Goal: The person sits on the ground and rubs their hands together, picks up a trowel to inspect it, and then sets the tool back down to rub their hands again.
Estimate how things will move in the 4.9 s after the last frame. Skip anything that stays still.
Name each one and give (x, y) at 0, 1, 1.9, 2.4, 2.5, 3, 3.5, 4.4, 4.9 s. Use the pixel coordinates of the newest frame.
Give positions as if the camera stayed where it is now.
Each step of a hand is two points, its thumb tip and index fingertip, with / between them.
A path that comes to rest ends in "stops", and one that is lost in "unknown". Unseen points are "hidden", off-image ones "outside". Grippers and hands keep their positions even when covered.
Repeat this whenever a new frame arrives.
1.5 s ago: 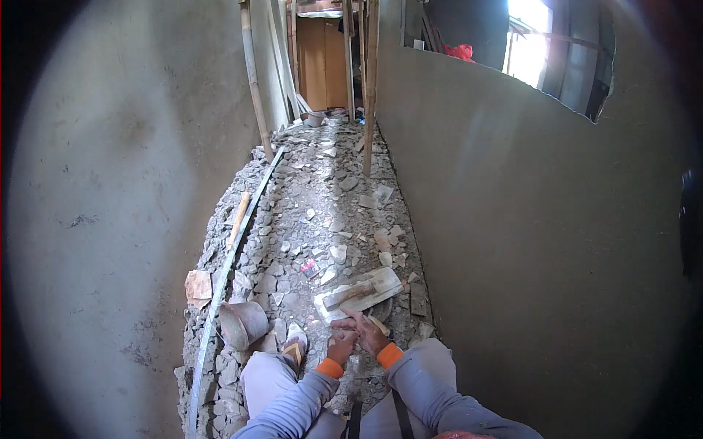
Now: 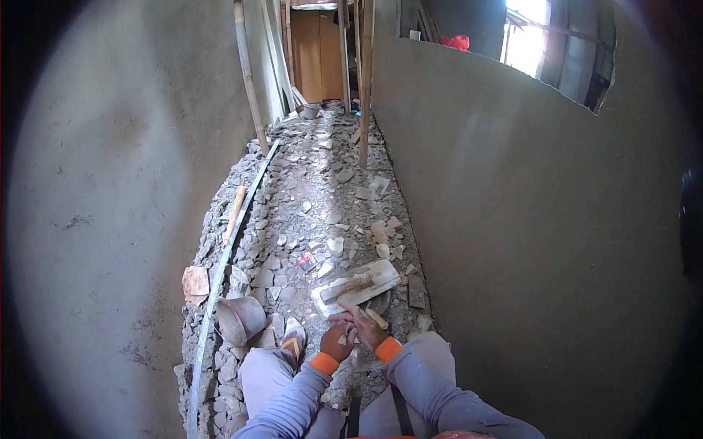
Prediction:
right hand: (357, 309)/(340, 303) (361, 306)/(340, 302) (361, 305)/(340, 302) (362, 305)/(340, 302) (362, 305)/(341, 302) (362, 305)/(341, 303) (360, 306)/(339, 303) (363, 303)/(340, 301) (374, 294)/(349, 294)

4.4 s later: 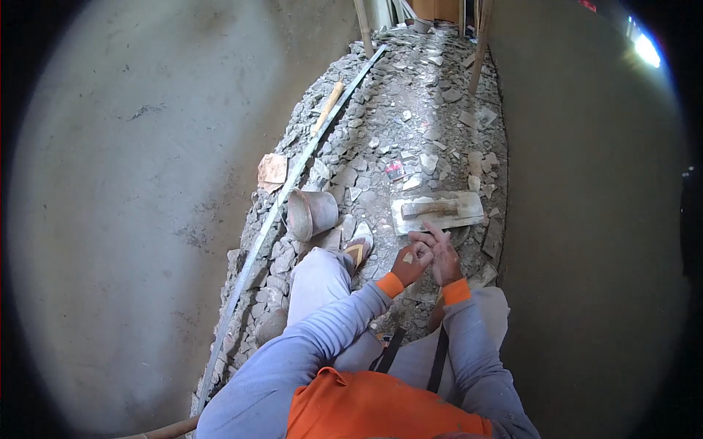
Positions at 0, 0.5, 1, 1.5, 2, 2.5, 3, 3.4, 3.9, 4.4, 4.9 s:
left hand: (432, 256)/(429, 258) (436, 270)/(441, 252) (441, 293)/(447, 257) (429, 288)/(439, 251) (429, 292)/(441, 259) (432, 286)/(438, 258) (423, 279)/(429, 264) (429, 274)/(432, 261) (427, 284)/(439, 265) (431, 284)/(447, 267) (445, 301)/(454, 246)
right hand: (452, 232)/(426, 222) (464, 227)/(438, 218) (472, 227)/(445, 219) (454, 234)/(425, 230) (443, 234)/(421, 235) (428, 241)/(419, 245) (424, 246)/(419, 251) (429, 245)/(416, 247) (412, 264)/(423, 246) (413, 274)/(415, 281) (467, 220)/(434, 215)

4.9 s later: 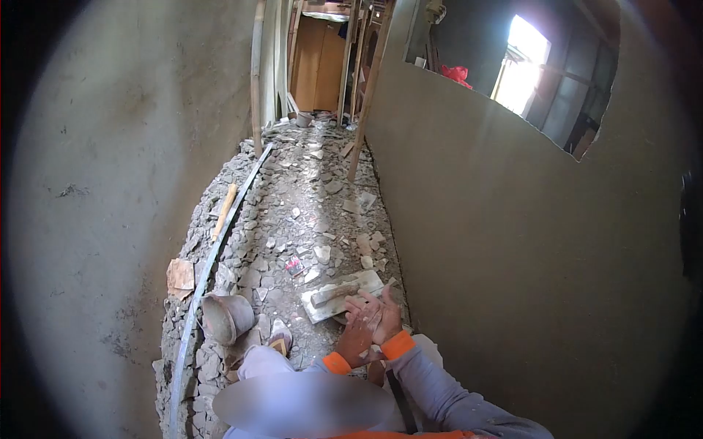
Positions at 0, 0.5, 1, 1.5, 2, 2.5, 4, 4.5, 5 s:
left hand: (386, 354)/(378, 311) (367, 355)/(369, 333) (366, 351)/(370, 335) (362, 351)/(367, 333) (364, 346)/(365, 318) (388, 373)/(379, 331) (368, 348)/(362, 327) (370, 347)/(362, 316) (368, 347)/(359, 315)
right hand: (383, 289)/(354, 293) (343, 333)/(341, 329) (338, 357)/(335, 349) (347, 340)/(344, 336) (363, 312)/(351, 316) (387, 306)/(360, 312) (357, 313)/(357, 327) stops

